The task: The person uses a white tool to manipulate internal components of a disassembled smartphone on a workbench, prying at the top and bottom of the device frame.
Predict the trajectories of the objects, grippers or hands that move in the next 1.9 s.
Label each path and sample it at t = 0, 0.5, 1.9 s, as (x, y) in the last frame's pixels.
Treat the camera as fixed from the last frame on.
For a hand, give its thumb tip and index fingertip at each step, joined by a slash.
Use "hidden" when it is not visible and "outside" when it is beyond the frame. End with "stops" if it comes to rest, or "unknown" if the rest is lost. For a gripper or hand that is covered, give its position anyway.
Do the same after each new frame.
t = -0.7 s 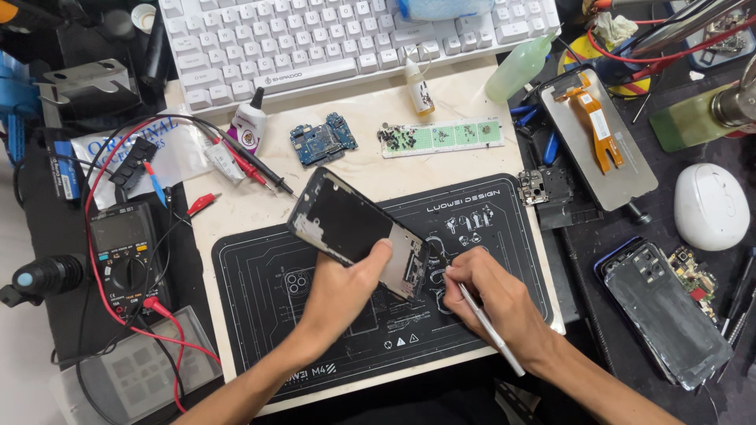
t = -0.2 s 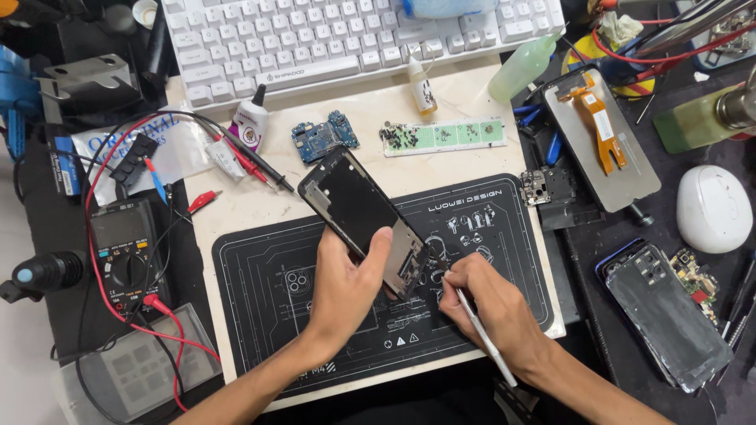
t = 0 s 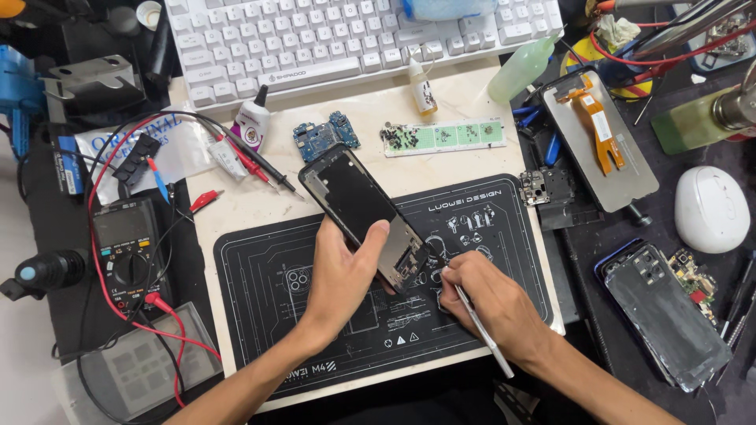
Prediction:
left hand: (383, 226)/(381, 228) (390, 241)/(392, 257) (382, 228)/(382, 230)

